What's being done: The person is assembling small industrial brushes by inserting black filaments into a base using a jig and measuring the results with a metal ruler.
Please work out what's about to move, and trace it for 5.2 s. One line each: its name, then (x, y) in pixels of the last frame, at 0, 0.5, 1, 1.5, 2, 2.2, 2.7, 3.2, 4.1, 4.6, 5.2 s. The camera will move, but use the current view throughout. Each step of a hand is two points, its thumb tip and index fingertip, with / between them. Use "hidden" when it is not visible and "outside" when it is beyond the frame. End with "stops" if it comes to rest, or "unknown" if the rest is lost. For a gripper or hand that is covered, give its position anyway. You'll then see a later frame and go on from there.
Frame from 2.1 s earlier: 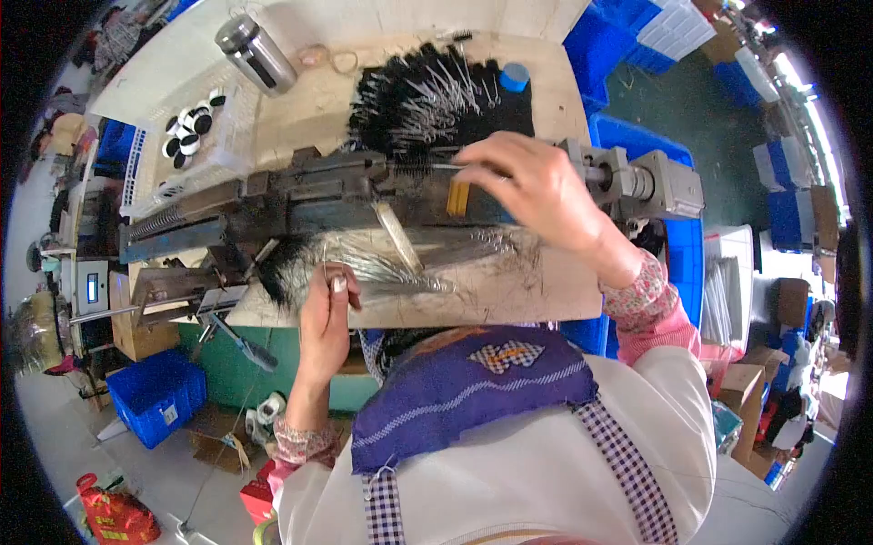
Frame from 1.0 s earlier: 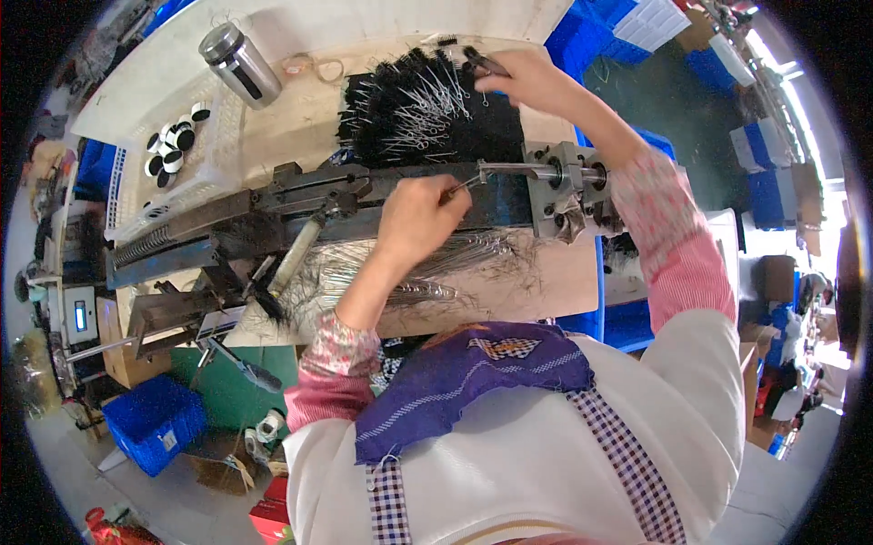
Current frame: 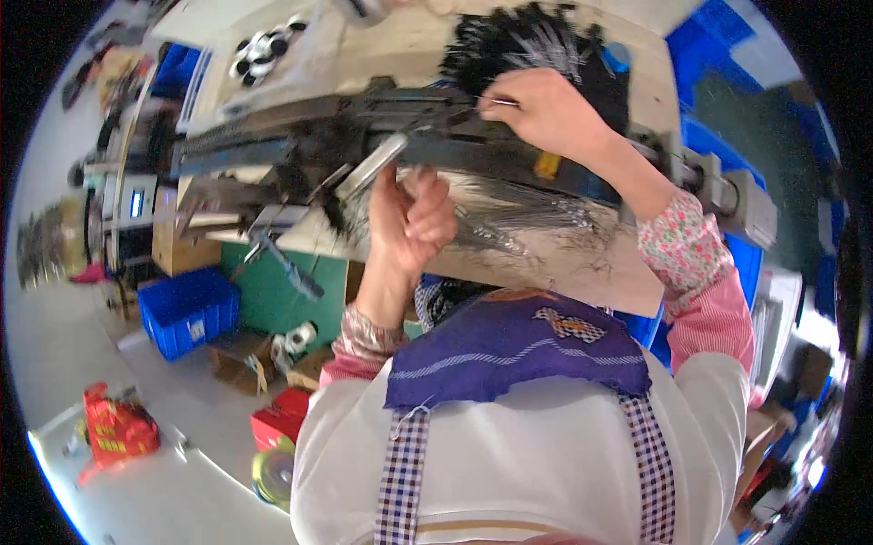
yellow bristle jig: (548, 165) (548, 165) (548, 164) (559, 204) (570, 257) (572, 79) (517, 114) (496, 113) stops
short flat metal ruler: (502, 102) (508, 137) (548, 149) (561, 188) (574, 239) (567, 63) (532, 79) (519, 95) (500, 112) (506, 103) (505, 105)
silver clamp lever handle: (374, 165) (452, 176) (464, 175) stops
wire-stem black brush: (467, 112) (494, 114) (524, 118) stops
tuft of black filaments: hidden hidden (335, 186) (570, 151) (501, 112) (503, 111) (507, 106) (503, 107) stops
left hand: (387, 150)/(418, 181) (482, 194)/(476, 202) (329, 183)/(351, 186) (562, 156)/(562, 187) (499, 115)/(516, 134) (504, 117)/(521, 136) (501, 117)/(526, 136) (447, 110)/(525, 107) (440, 114)/(513, 108) (435, 117)/(502, 108) (435, 113)/(501, 110)
right hand: (489, 114)/(492, 103) (519, 125)/(501, 112) (538, 149)/(552, 128) (566, 165)/(558, 155) (592, 242)/(582, 223) (598, 84)/(583, 57) (526, 103)/(520, 100) (561, 115)/(531, 82) (537, 124)/(518, 110) (533, 112)/(517, 102) (528, 109)/(513, 98)

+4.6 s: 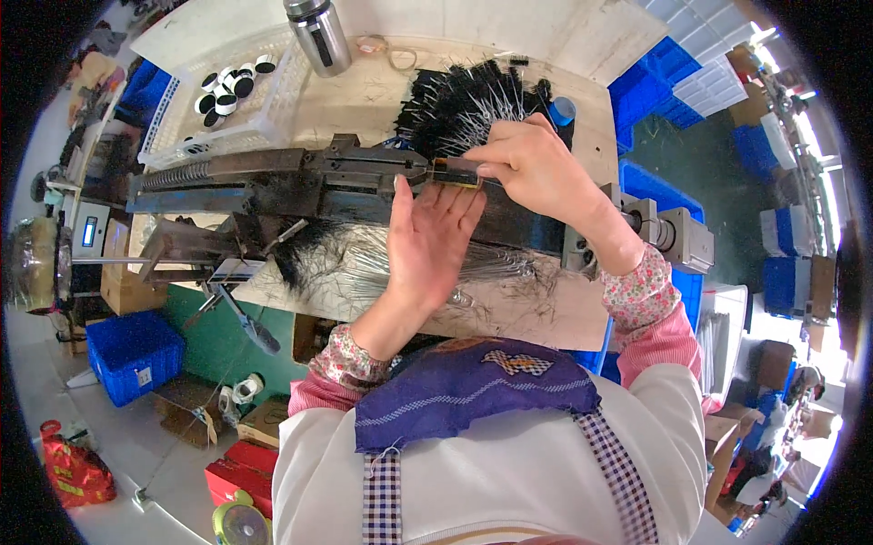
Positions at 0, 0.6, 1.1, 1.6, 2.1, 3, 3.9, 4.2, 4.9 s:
yellow bristle jig: (457, 173) (458, 175) (450, 174) (456, 181) (486, 214) stops
short flat metal ruler: (464, 165) (462, 166) (462, 160) hidden hidden (585, 269) (502, 195) (492, 226) (506, 184)
silver clamp lever handle: (425, 236) (425, 236) (425, 236) (425, 236) (425, 236) (425, 236) (425, 236) (334, 224) (328, 222)
wire-stem black brush: (480, 180) (480, 180) (480, 180) (480, 180) (480, 180) hidden (472, 175) (473, 196) hidden
wire-stem black brush: hidden hidden hidden hidden hidden hidden (448, 223) (275, 229) (485, 173)
left hand: (398, 178)/(460, 169) (398, 174)/(459, 171) (399, 176)/(450, 189) (430, 164)/(463, 172) (448, 281)/(461, 249) (259, 322)/(214, 320) (464, 255)/(477, 269) (287, 248)/(303, 260) (464, 179)/(466, 177)
right hand: (489, 173)/(474, 163) (484, 171)/(470, 159) (488, 177)/(479, 150) (487, 201)/(481, 169) (521, 275)/(519, 263) (561, 267)/(566, 266) (523, 199)/(510, 178) (515, 228)/(513, 216) (503, 186)/(505, 173)

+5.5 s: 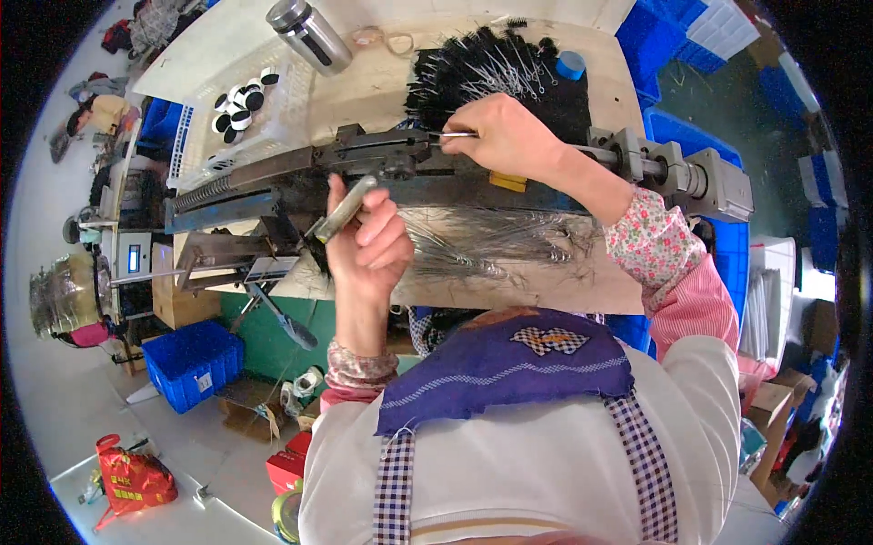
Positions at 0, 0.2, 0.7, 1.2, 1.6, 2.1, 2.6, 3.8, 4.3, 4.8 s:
yellow bristle jig: (509, 181) (509, 181) (507, 172) (531, 205) (554, 241) (483, 139) (457, 143) stops
short flat metal ruler: (460, 135) (449, 142) (519, 163) (540, 193) (561, 225) (490, 118) (501, 82) (464, 132) (455, 134) (472, 96)
silver clamp lever handle: (346, 208) (422, 210) (438, 212) stops
wire-stem black brush: (431, 136) (423, 146) (482, 142) stops
tuft of black filaments: hidden hidden (311, 235) (539, 155) (460, 141) (462, 137) (460, 145) (456, 143) stops
left hand: (337, 179)/(372, 188) (450, 204)/(440, 201) (301, 238)/(325, 240) (536, 164)/(541, 191) (462, 143)/(481, 159) (464, 144)/(485, 160) (400, 141)/(475, 124) (403, 151)/(471, 136) (392, 159)/(460, 136) (388, 162)/(453, 144)
right hand: (449, 146)/(455, 135) (447, 154)/(440, 141) (521, 168)/(521, 156) (527, 185)/(528, 178) (577, 228)/(570, 215) (488, 136)/(479, 131) (506, 91)/(501, 71) (500, 137)/(490, 128) (482, 131)/(474, 125) (498, 104)/(486, 82)

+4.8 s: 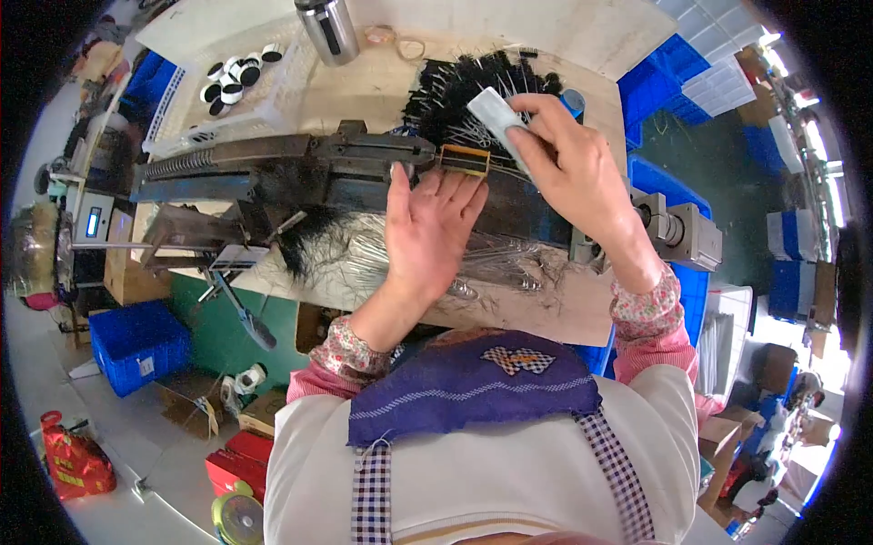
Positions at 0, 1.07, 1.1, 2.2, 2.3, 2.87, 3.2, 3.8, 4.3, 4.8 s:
yellow bristle jig: (464, 161) (514, 206) stops
short flat metal ruler: (498, 120) (526, 274) (528, 275) hidden hidden (518, 207) (511, 188) (498, 152) (455, 179) (463, 178)
silver clamp lever handle: (437, 229) (437, 229) (437, 229) (437, 229) (437, 229) (338, 210) (335, 214) (340, 213) (344, 211) (365, 209)
wire-stem black brush: (490, 169) (490, 169) (490, 169) (490, 169) (494, 165) (486, 171) (560, 92) hidden hidden hidden
wire-stem black brush: hidden hidden hidden hidden (413, 211) (305, 221) (536, 202) (445, 144) (437, 156) (440, 158)
left hand: (394, 166)/(463, 161) (438, 281)/(451, 238) (407, 311)/(416, 256) (379, 242)/(391, 238) (425, 238)/(438, 239) (289, 242)/(308, 239) (521, 216)/(516, 216) (434, 172)/(441, 154) (330, 168)/(375, 186) (342, 178)/(384, 188)
right hand: (521, 133)/(514, 110) (525, 280)/(528, 263) (525, 281)/(529, 264) (563, 183)/(554, 166) (552, 182)/(546, 162) (537, 197)/(532, 187) (562, 121)/(568, 109) (477, 159)/(482, 144) (471, 177)/(470, 172) (477, 174)/(474, 169)

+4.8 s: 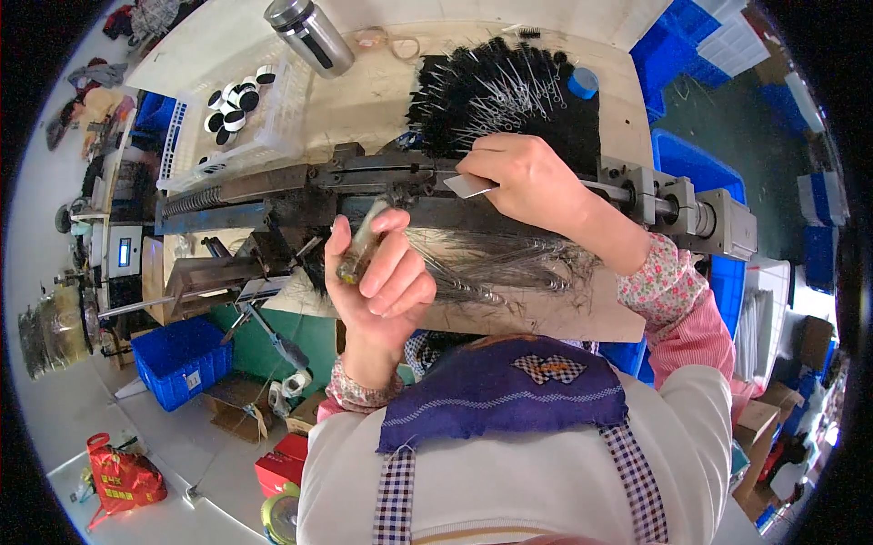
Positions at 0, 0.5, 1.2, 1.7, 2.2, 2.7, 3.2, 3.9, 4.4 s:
yellow bristle jig: (531, 203) (531, 203) (532, 195) (512, 178) (483, 154) (488, 165) (503, 178) (482, 174) (467, 172)
short flat metal ruler: (469, 185) (489, 197) hidden hidden hidden (499, 127) (480, 158) (459, 180) (470, 157)
silver clamp lever handle: (363, 243) (432, 237) stops
wire-stem black brush: (443, 165) (480, 161) stops
tuft of black filaments: hidden hidden (350, 249) (501, 165) (478, 158) (485, 169) hidden hidden (466, 170)
left hand: (337, 212)/(378, 219) (450, 259)/(437, 247) (352, 257)/(376, 261) (508, 173)/(520, 195) (478, 168)/(498, 186) (467, 170)/(519, 165) (423, 174)/(507, 157) (407, 171)/(487, 153) (394, 169)/(477, 154)
right hand: (484, 178)/(480, 174) (504, 187)/(483, 171) (526, 189)/(542, 167) (538, 197)/(540, 186) (504, 156)/(501, 147) (490, 151)/(480, 148) (509, 167)/(493, 147) (487, 177)/(479, 169) (495, 154)/(485, 143)

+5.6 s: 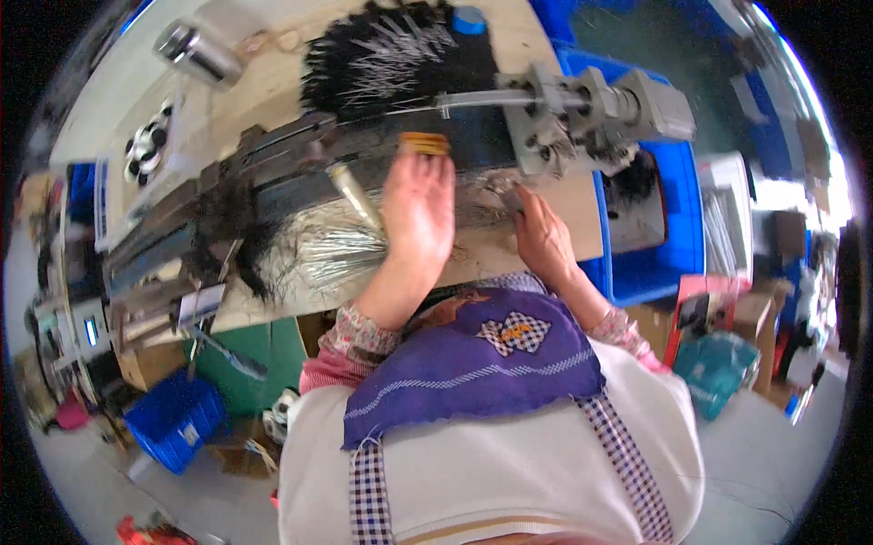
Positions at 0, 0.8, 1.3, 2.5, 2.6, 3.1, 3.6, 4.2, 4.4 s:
yellow bristle jig: (424, 143) (442, 161) stops
short flat metal ruler: (513, 200) (531, 213) stops
silver clamp lever handle: (355, 196) (328, 164) (255, 221) stops
wire-stem black brush: (396, 110) (437, 17) outside (422, 4) outside outside (402, 5) hidden hidden
left hand: (405, 152)/(418, 146) (340, 146)/(347, 172) (413, 190)/(389, 179) (354, 109)/(297, 115) (356, 97)/(302, 104) (369, 99)/(296, 100) (362, 120)/(323, 133) (356, 70)/(292, 82) (358, 60)/(313, 65)
right hand: (524, 221)/(521, 189) (413, 101)/(401, 92) outside outside outside outside outside outside (384, 33)/outside

